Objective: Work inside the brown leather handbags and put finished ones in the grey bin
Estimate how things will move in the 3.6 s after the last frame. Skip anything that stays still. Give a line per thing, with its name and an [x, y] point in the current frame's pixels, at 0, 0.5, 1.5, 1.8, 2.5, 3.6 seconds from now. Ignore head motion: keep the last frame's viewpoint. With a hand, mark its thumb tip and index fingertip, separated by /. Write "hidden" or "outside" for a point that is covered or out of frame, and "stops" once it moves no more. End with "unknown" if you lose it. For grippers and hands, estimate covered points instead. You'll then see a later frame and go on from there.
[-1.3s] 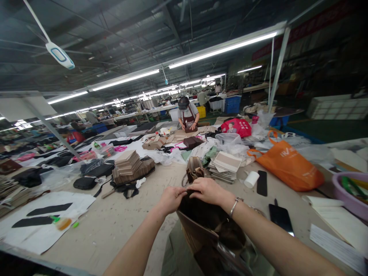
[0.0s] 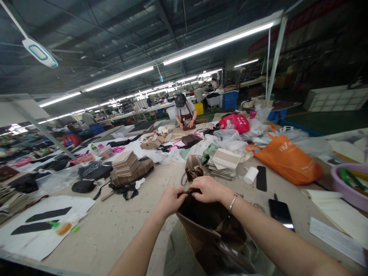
left hand: [186, 195]/[185, 200] [189, 194]/[191, 195] [186, 193]/[188, 197] [187, 194]/[190, 195] [183, 195]/[185, 199] [196, 195]/[194, 189]
right hand: [194, 194]/[190, 192] [192, 190]/[191, 192] [193, 191]/[194, 194] [194, 188]/[194, 191] [193, 190]/[194, 192] [215, 195]/[219, 198]

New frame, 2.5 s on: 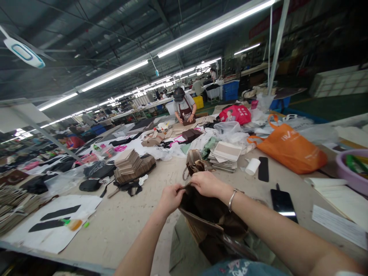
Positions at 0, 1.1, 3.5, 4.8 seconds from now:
left hand: [183, 190]/[185, 193] [196, 189]/[194, 183] unknown
right hand: [192, 184]/[194, 186] [214, 188]/[219, 190] [236, 209]/[220, 185] [206, 202]/[207, 200]

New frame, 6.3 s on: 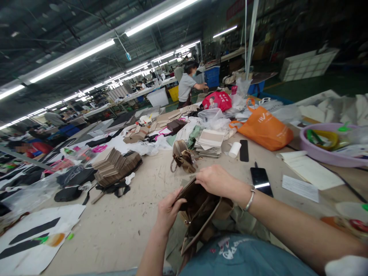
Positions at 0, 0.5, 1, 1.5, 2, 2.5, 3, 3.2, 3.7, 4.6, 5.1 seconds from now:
brown leather handbag: [202, 212] [203, 214] [202, 212] [201, 209] [198, 208] [202, 207] [204, 205] [203, 206] [203, 205] [205, 206] [206, 205]
left hand: [183, 199]/[183, 189] [181, 196]/[184, 189] [181, 193]/[184, 189] [180, 190]/[181, 187] [185, 193]/[183, 176] [187, 176]/[188, 178] [192, 173]/[194, 175] [191, 172]/[194, 175] [193, 172]/[192, 177] [196, 173]/[197, 176] [200, 173]/[201, 164]
right hand: [197, 180]/[201, 182] [197, 179]/[200, 181] [195, 178]/[199, 176] [194, 175]/[195, 173] [192, 172]/[194, 171] [196, 171]/[194, 165] [205, 183]/[203, 176] [198, 186]/[200, 177] [206, 172]/[204, 171] [207, 167]/[207, 169] [207, 166]/[207, 168]

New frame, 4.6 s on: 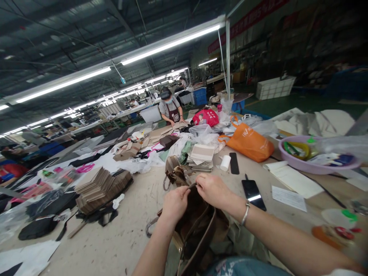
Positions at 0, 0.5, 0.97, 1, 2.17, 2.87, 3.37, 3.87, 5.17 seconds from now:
brown leather handbag: [198, 228] [200, 227] [200, 227] [200, 227] [190, 212] [189, 218] [191, 220] [189, 215] [196, 231]
left hand: [188, 191]/[189, 194] [192, 191]/[193, 181] [192, 188]/[193, 191] [192, 188]/[193, 189] [177, 175]/[177, 180] [168, 177]/[168, 184] [148, 208]/[146, 217] [158, 231]/[170, 227] [183, 202]/[183, 207]
right hand: [199, 185]/[198, 186] [199, 184]/[199, 186] [199, 184]/[199, 187] [199, 184]/[199, 186] [194, 273]/[196, 270] [209, 219]/[198, 194] [211, 190]/[204, 194] [204, 195]/[197, 175] [203, 201]/[199, 194]

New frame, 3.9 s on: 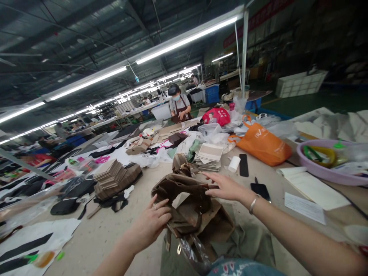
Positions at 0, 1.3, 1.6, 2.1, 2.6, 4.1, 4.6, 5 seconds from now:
brown leather handbag: [193, 211] [198, 226] [198, 227] [198, 227] [199, 228] [198, 229] [196, 226] [198, 224]
left hand: [163, 221]/[174, 220] [187, 198]/[187, 202] [184, 195]/[184, 201] [184, 194]/[183, 199] [185, 194]/[183, 199] [177, 193]/[176, 199] [166, 211]/[168, 186] [180, 195]/[180, 189]
right hand: [209, 193]/[202, 174] [207, 199]/[204, 192] [204, 196]/[206, 197] [201, 200]/[197, 189] [199, 194]/[203, 198] [186, 199]/[193, 195] [190, 190]/[195, 191] [194, 189]/[199, 191]

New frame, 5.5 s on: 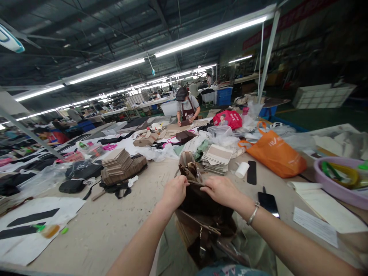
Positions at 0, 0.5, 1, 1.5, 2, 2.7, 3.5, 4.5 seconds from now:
brown leather handbag: [205, 224] [205, 223] [204, 223] [204, 220] [203, 220] [201, 219] [195, 218] [201, 220]
left hand: [187, 183]/[187, 185] [186, 183]/[186, 184] [187, 182]/[186, 184] [174, 197]/[177, 181] [172, 192]/[175, 185] [179, 196]/[170, 177] [168, 188]/[175, 179] [177, 182]/[177, 183]
right hand: [203, 188]/[209, 190] [195, 186]/[200, 186] [190, 191]/[193, 184] [192, 183]/[195, 184] [192, 184]/[195, 186] [185, 183]/[190, 184] stops

